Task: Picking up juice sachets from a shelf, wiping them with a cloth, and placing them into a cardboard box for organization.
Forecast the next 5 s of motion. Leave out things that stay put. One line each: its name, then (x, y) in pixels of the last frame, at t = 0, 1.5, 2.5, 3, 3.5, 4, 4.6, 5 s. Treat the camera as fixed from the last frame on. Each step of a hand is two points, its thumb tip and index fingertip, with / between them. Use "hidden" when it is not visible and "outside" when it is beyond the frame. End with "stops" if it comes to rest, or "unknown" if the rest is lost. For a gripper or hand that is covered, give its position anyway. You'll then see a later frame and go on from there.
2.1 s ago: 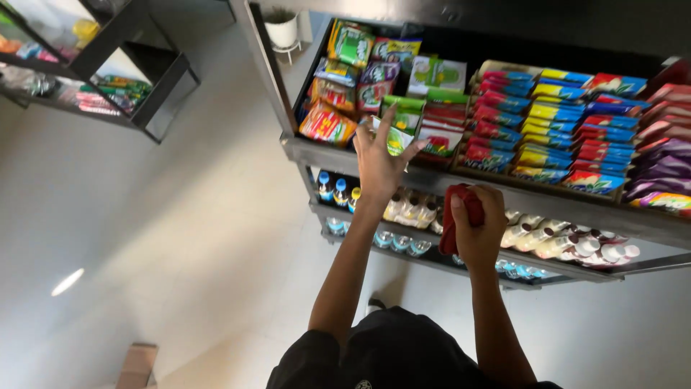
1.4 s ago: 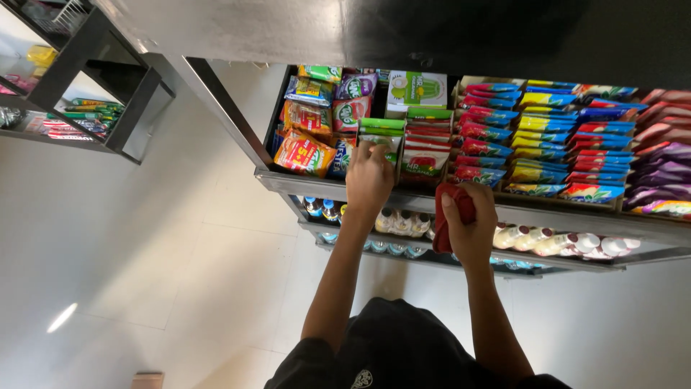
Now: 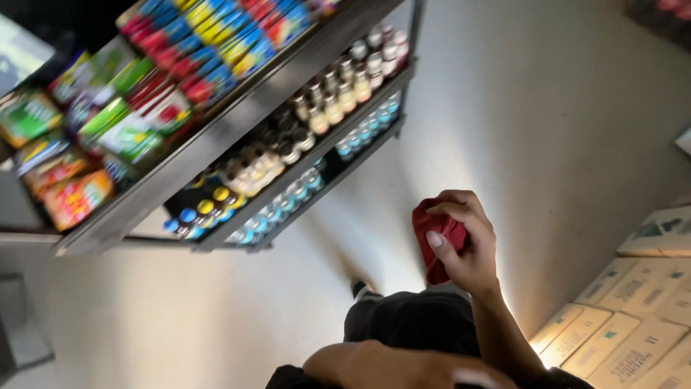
red cloth: (437, 238) outside outside outside outside (659, 132) (484, 131) (442, 168)
green and white sachet: hidden outside outside outside outside (669, 95) (506, 123) (421, 144)
right hand: (428, 229)/(437, 205) outside outside outside outside (643, 129)/(634, 117) (473, 137)/(457, 123) (427, 166)/(412, 161)

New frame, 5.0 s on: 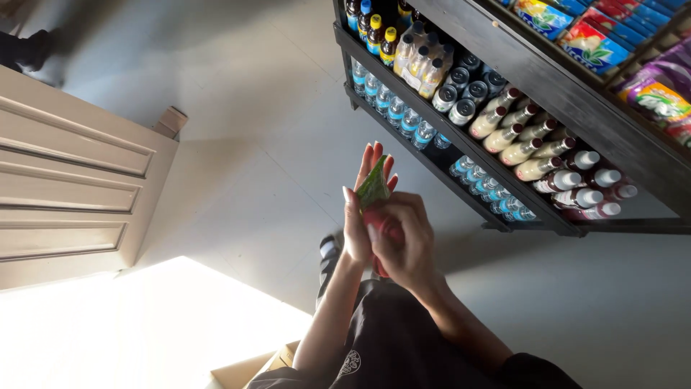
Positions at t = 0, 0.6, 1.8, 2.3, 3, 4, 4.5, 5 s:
red cloth: (382, 229) (271, 159) outside outside (353, 17) (360, 306) outside outside
green and white sachet: (375, 184) (241, 78) outside outside outside outside hidden hidden
left hand: (346, 192)/(371, 149) (257, 88)/(302, 69) outside outside outside (385, 261)/(397, 267) outside outside
right hand: (383, 213)/(388, 199) (267, 151)/(271, 138) outside outside outside (380, 309)/(395, 309) outside outside

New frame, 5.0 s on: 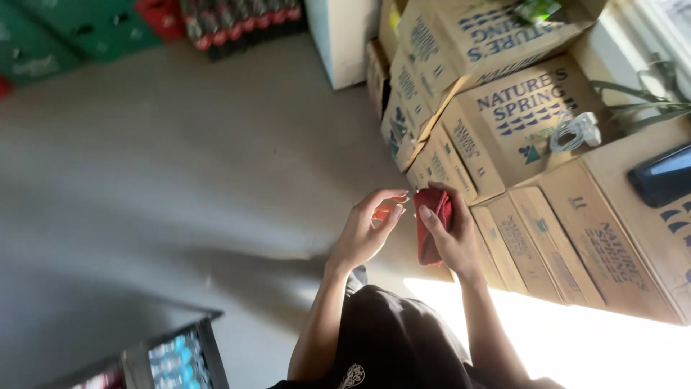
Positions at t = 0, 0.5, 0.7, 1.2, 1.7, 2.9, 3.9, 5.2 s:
red cloth: (432, 224) (478, 120) (503, 89) (560, 31) (574, 52) (467, 209) outside outside
green and white sachet: (537, 10) (537, 10) (537, 10) (537, 10) (532, 12) (520, 225) outside outside
left hand: (401, 207)/(405, 191) (444, 79)/(447, 76) (471, 47)/(473, 48) (509, 14)/(508, 14) (527, 24)/(522, 2) (535, 171)/(525, 249) outside outside
right hand: (423, 207)/(433, 184) (475, 102)/(488, 96) (503, 71)/(514, 66) (563, 16)/(573, 17) (584, 41)/(599, 51) (471, 216)/(469, 233) outside outside

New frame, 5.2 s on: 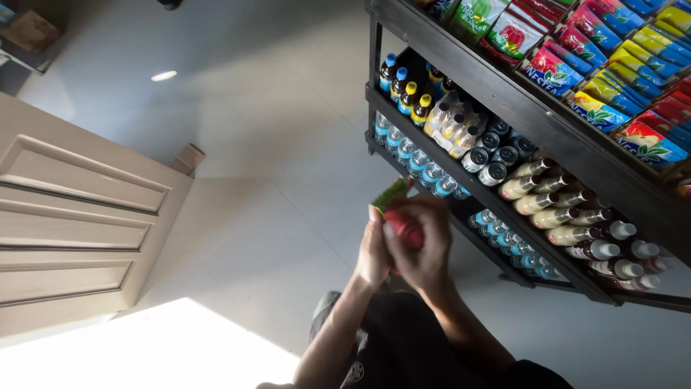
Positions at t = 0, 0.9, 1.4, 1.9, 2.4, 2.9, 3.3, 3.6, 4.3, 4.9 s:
red cloth: (404, 228) (461, 71) (473, 52) (475, 65) (473, 79) (456, 72) (420, 81) (411, 60) (390, 46) (414, 142)
green and white sachet: (390, 197) (462, 5) outside (479, 1) (471, 2) stops
orange Tang sachet pack: hidden outside outside outside outside outside outside outside outside (426, 51)
left hand: (368, 208)/(403, 188) (452, 5)/outside outside outside (462, 9)/outside (406, 17)/(415, 5) (367, 33)/(372, 20) (375, 9)/outside outside (424, 56)/(442, 42)
right hand: (390, 224)/(403, 207) (451, 63)/(470, 42) (467, 40)/(492, 22) (470, 53)/(497, 39) (469, 66)/(495, 54) (449, 61)/(468, 48) (414, 68)/(427, 55) (403, 48)/(417, 36) (389, 35)/(410, 30) (422, 134)/(447, 128)

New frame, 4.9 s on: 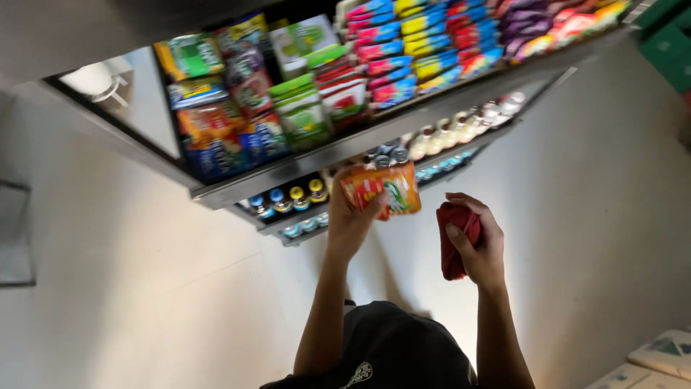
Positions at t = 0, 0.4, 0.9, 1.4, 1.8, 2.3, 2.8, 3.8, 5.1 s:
red cloth: (457, 238) (653, 331) outside outside outside outside outside outside (456, 345)
orange Tang sachet pack: (382, 191) (628, 288) outside outside outside outside outside outside hidden
left hand: (386, 195)/(366, 171) (622, 287)/(609, 254) outside outside outside outside outside outside outside/(425, 380)
right hand: (450, 227)/(456, 203) (656, 317)/(656, 289) outside outside outside outside outside outside (445, 354)/(433, 349)

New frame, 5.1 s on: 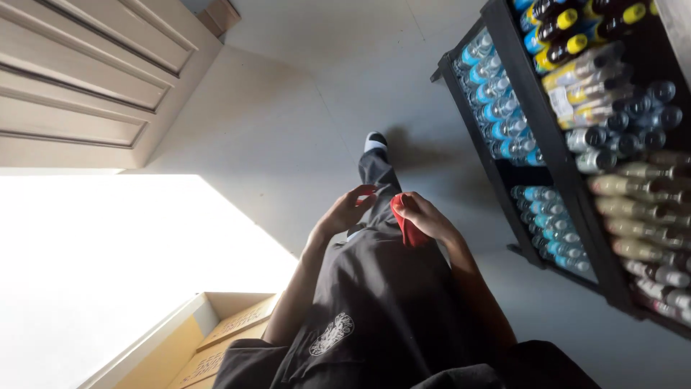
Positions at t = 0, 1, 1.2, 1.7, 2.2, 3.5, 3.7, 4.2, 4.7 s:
red cloth: (407, 220) outside outside outside outside outside outside outside (298, 73)
green Tang sachet pack: hidden hidden hidden outside outside outside outside outside (336, 108)
left hand: (375, 198)/(375, 186) outside outside outside outside outside outside outside (338, 94)/(341, 128)
right hand: (400, 208)/(398, 199) outside outside outside outside outside outside outside (307, 64)/(303, 89)

